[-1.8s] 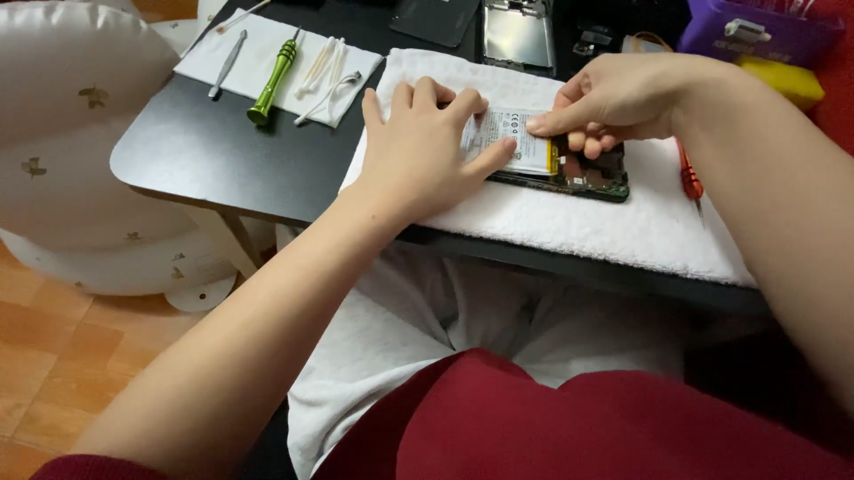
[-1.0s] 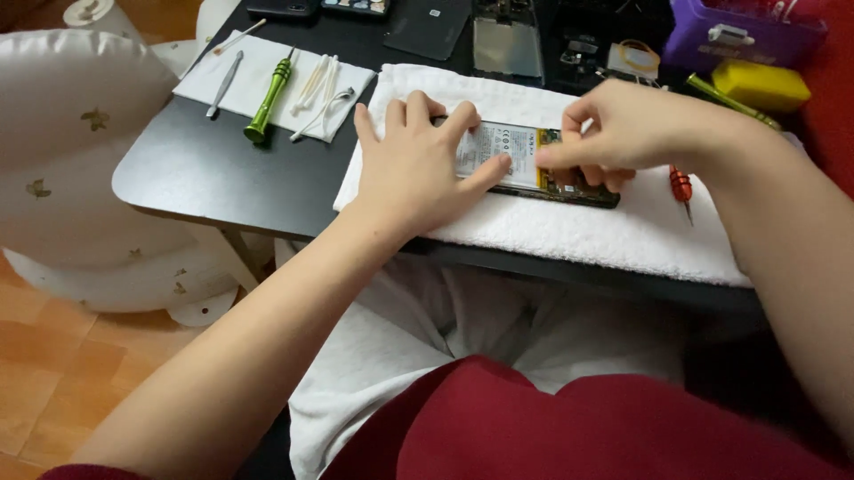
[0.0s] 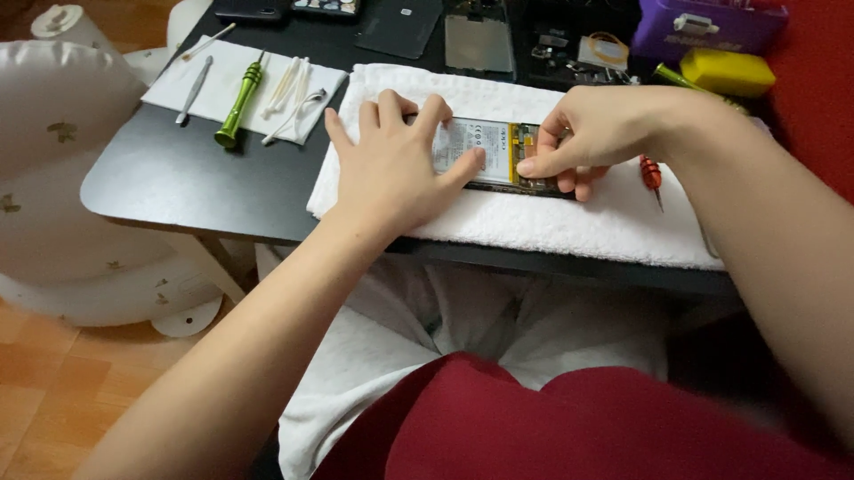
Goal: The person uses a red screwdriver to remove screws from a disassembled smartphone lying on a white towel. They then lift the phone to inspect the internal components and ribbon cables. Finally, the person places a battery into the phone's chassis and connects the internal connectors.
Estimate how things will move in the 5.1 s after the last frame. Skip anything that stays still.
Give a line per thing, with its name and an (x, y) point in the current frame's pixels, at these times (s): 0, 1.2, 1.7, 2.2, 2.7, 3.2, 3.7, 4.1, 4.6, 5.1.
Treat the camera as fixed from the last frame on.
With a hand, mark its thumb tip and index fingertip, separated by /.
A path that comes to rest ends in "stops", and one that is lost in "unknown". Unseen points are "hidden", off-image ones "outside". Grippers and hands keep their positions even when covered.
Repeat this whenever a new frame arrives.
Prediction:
left hand: (480, 151)/(442, 122) (476, 149)/(444, 117) (498, 155)/(492, 112) (513, 115)/(512, 72) (521, 103)/(517, 44) (507, 107)/(509, 49) (492, 87)/(490, 61) (500, 60)/(484, 30) (458, 60)/(453, 40) (469, 55)/(457, 36)
right hand: (515, 171)/(559, 175) (516, 174)/(552, 175) (514, 170)/(563, 174) (522, 168)/(561, 176) (524, 144)/(514, 117) (521, 152)/(513, 114) (522, 160)/(515, 118) (515, 152)/(513, 111) (515, 153)/(518, 118) (520, 150)/(516, 121)

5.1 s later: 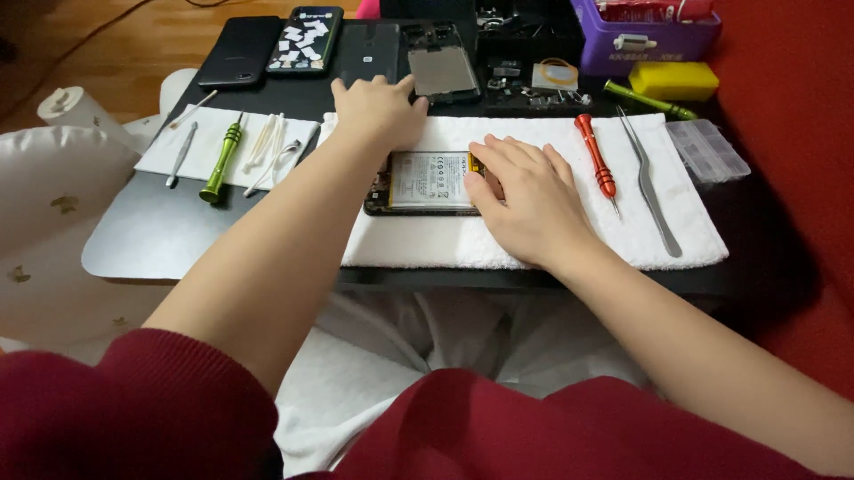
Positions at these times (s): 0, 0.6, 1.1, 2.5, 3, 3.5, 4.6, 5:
small blue sensor with flex cable: hidden hidden hidden hidden hidden (527, 79) (500, 139) (499, 163)
left hand: (423, 94)/(414, 78) (425, 93)/(418, 66) (467, 144)/(463, 118) (467, 145)/(466, 116) (467, 145)/(465, 117) (467, 147)/(467, 117) (461, 143)/(477, 126) (458, 146)/(474, 129)
right hand: (472, 177)/(469, 150) (466, 182)/(469, 146) (491, 159)/(486, 140) (522, 93)/(535, 93) (544, 80)/(552, 85) (554, 69)/(546, 80) (528, 135)/(528, 122) (527, 138)/(512, 132)

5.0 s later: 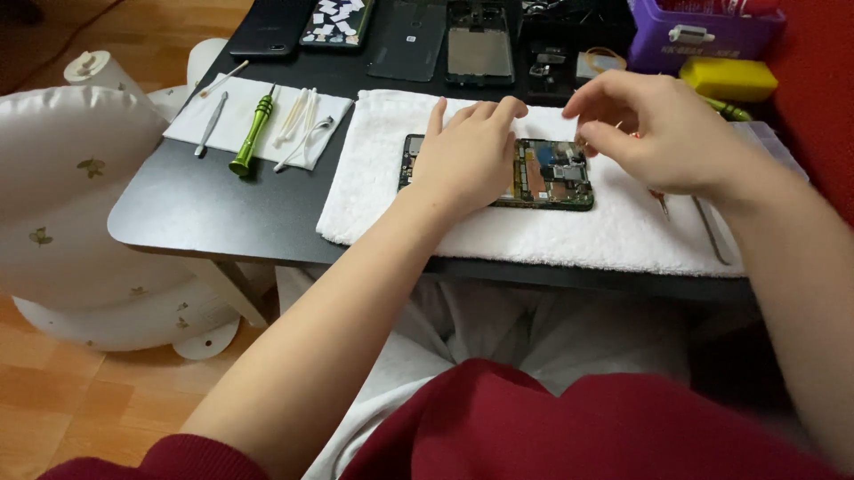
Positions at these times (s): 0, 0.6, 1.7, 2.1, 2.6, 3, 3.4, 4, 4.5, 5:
small blue sensor with flex cable: (548, 153) hidden (530, 168) stops
left hand: (504, 134)/(521, 117) (507, 137)/(514, 121) (513, 144)/(512, 99) (508, 142)/(511, 98) (499, 140)/(512, 102) (520, 150)/(515, 101) (527, 157)/(521, 101) (512, 145)/(517, 104) stops
right hand: (583, 128)/(566, 121) (535, 139)/(522, 137) (543, 156)/(531, 143) (550, 154)/(530, 150) (550, 155)/(531, 150) (548, 157)/(533, 147) (549, 152)/(533, 158) (554, 158)/(538, 163) (550, 155)/(531, 154) (549, 152)/(535, 147)

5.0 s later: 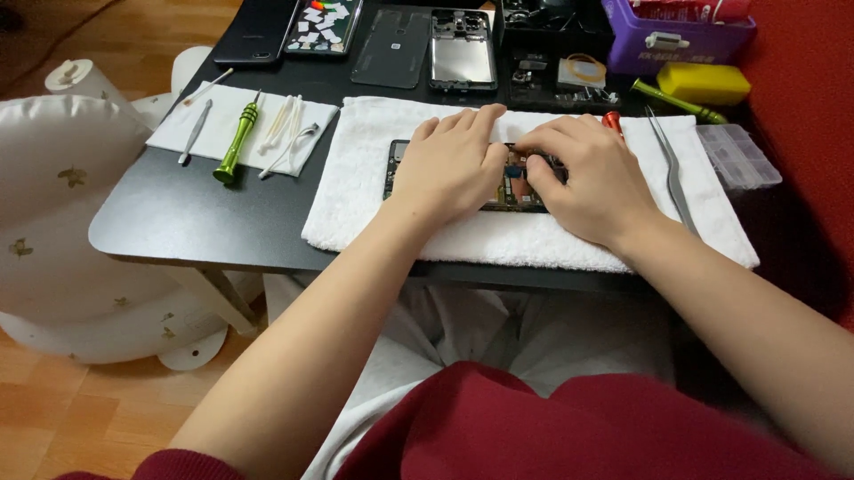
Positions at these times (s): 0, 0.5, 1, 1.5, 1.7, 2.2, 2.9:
left hand: (495, 149)/(498, 111) (497, 151)/(500, 110) (509, 168)/(504, 112) (513, 163)/(506, 111) stops
right hand: (532, 157)/(518, 153) (530, 160)/(515, 152) (533, 163)/(515, 151) (530, 164)/(512, 151) (530, 161)/(512, 152) (526, 161)/(509, 150) (515, 147)/(510, 150)

